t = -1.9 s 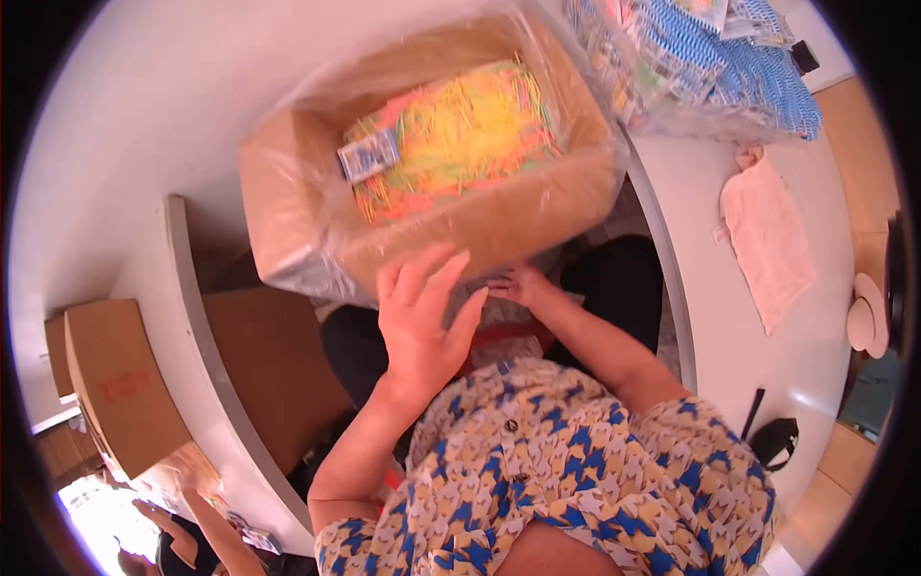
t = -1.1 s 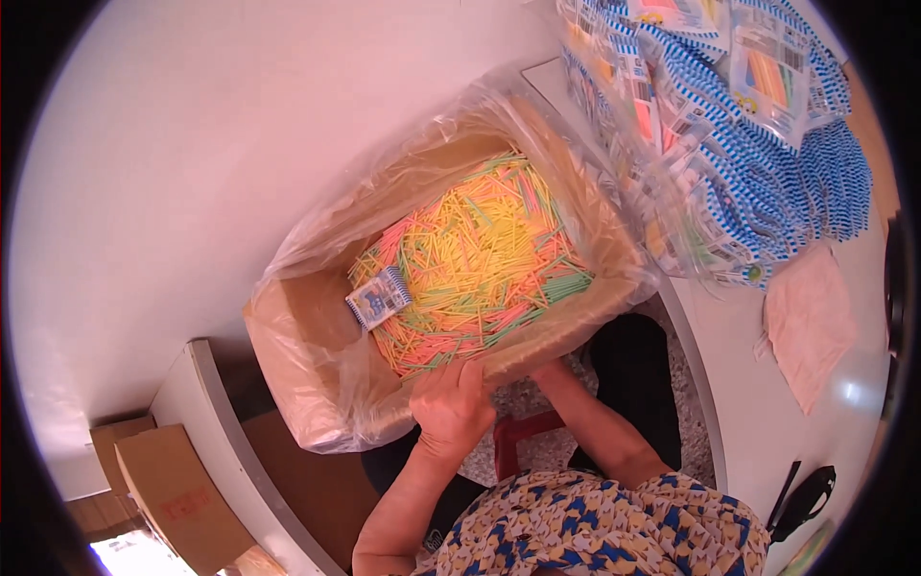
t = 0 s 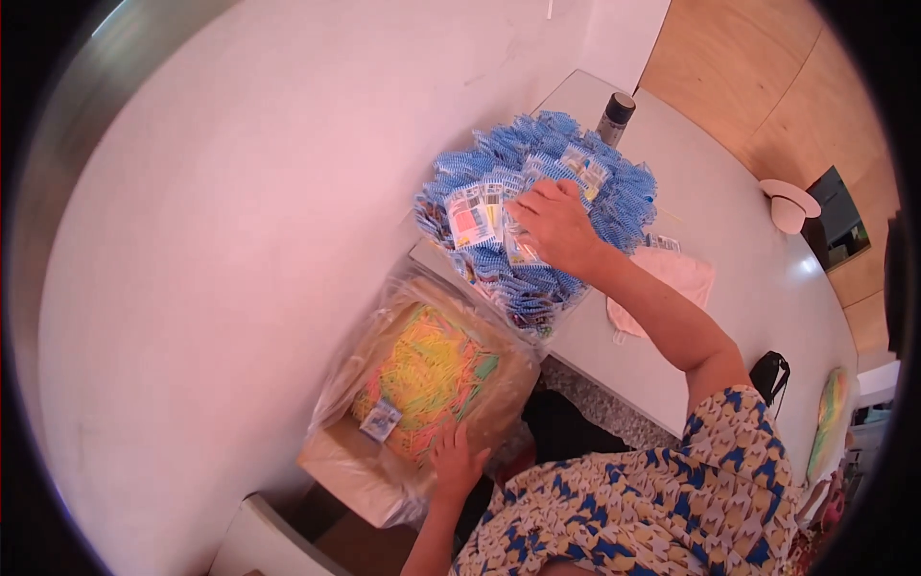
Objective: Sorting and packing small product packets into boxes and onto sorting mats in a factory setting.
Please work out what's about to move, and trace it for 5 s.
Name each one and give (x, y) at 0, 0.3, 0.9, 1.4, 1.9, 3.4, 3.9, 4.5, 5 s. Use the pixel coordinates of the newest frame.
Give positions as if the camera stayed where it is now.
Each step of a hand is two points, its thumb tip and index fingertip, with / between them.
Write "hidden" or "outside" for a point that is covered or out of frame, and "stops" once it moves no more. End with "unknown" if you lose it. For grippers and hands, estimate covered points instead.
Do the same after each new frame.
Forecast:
clear bin of blue-striped packets: (535, 216) (535, 216) (524, 239) (517, 243) (519, 243) (493, 212) (456, 219) (604, 157) (729, 16)
left hand: (485, 451)/(462, 425) (455, 443)/(443, 418) (417, 292)/(436, 282) (420, 291)/(421, 284) (439, 278)/(426, 270) (449, 286)/(442, 303) (488, 307)/(492, 325) (703, 262)/(700, 282) (753, 94)/(752, 107)
right hand: (530, 235)/(514, 209) (531, 216)/(532, 210) (623, 154)/(618, 153) (589, 164)/(587, 170) (587, 164)/(584, 163) (574, 119)/(560, 117) (432, 102)/(417, 109) (410, 50)/(389, 64) outside

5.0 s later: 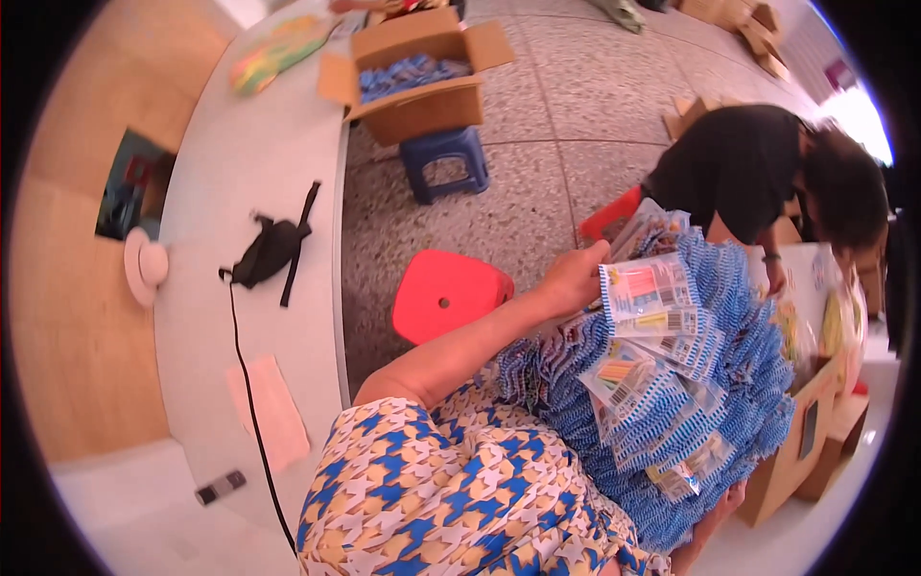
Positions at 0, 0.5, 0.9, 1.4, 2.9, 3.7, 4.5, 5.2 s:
clear bin of blue-striped packets: (655, 374) (508, 575) (144, 531) hidden hidden hidden (44, 188) hidden
left hand: (615, 276)/(600, 265) (344, 486)/(336, 468) (122, 458)/(126, 455) (147, 560)/(150, 561) unknown
right hand: (726, 475)/(731, 461) outside unknown

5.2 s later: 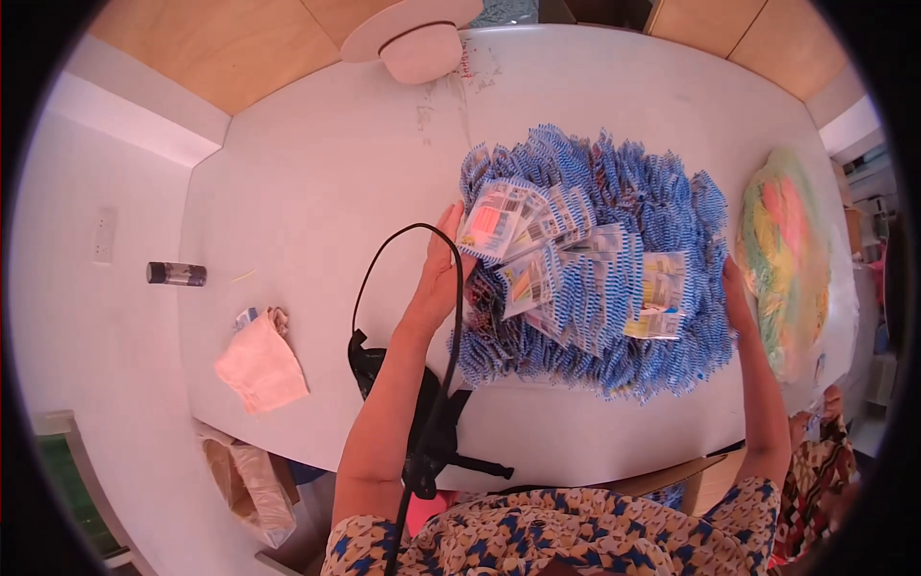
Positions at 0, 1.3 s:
left hand: (475, 255)/(460, 205) (438, 325)/(461, 309)
right hand: (709, 264)/(706, 244) (727, 290)/(698, 272)

